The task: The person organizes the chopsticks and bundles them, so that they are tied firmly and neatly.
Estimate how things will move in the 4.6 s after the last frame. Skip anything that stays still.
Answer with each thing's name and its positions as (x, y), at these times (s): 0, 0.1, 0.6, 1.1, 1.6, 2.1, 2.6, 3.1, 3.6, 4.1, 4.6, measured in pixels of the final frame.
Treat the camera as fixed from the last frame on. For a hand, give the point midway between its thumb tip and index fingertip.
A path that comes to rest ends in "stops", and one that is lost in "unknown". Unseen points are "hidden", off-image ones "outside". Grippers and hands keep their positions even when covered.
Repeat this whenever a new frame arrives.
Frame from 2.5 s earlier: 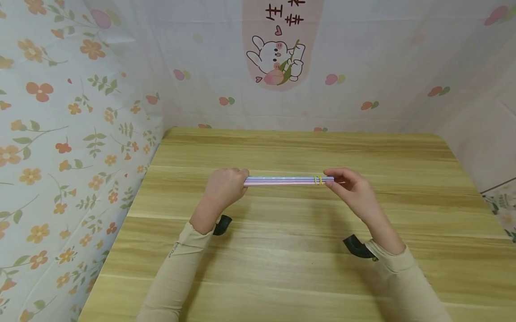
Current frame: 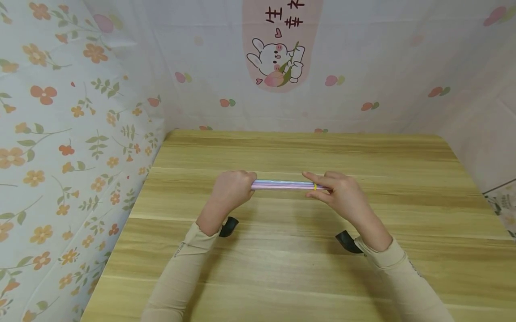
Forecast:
yellow rubber band: (315, 186) (314, 186) (314, 183) (314, 186) (311, 185) (310, 186) (308, 186) (304, 181) (306, 184) (304, 184) (302, 186)
right hand: (308, 187) (309, 186) (316, 185) (318, 190) (312, 188) (307, 188) (300, 186) (311, 185) (309, 188) (303, 188) (296, 188)

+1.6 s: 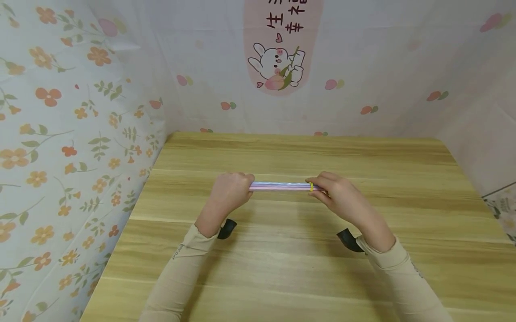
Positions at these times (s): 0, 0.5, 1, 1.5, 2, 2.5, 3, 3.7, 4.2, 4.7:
right hand: (312, 190) (307, 190) (300, 188) (311, 187) (309, 190) (303, 190) (296, 190) (299, 187) (310, 193) (305, 194)

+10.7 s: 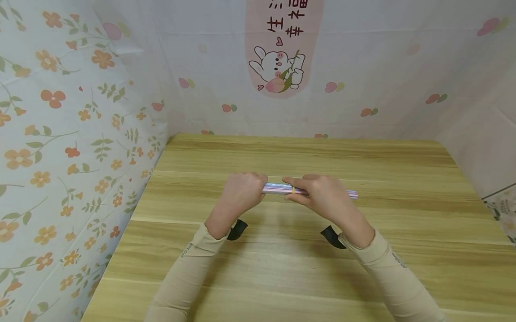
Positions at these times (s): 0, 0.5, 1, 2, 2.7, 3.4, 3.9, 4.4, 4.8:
bundle of pastel chopsticks: (290, 190) (290, 187) (288, 186) (288, 188) (285, 186) (283, 189) (283, 193) (283, 195) (283, 197)
yellow rubber band: (293, 190) (291, 187) (291, 186) (288, 188) (284, 186) (280, 189) (279, 193) (281, 195) (281, 197)
left hand: (262, 187) (261, 186) (259, 185) (261, 186) (257, 185) (259, 192) (260, 195) (260, 198) (260, 201)
right hand: (288, 192) (291, 191) (298, 192) (286, 193) (300, 192) (310, 195) (314, 198) stops

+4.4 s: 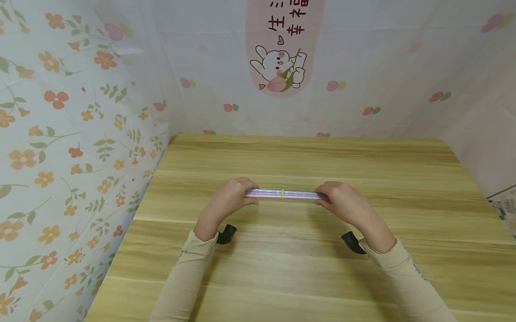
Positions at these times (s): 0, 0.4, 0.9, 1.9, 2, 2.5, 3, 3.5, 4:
bundle of pastel chopsticks: (285, 194) (285, 197) (283, 203) (285, 207) stops
yellow rubber band: (282, 194) (282, 197) (279, 203) (280, 207) stops
left hand: (262, 198) (262, 201) (259, 206) (258, 210) stops
right hand: (319, 200) (318, 201) (316, 206) (316, 211) (316, 212) (316, 213) stops

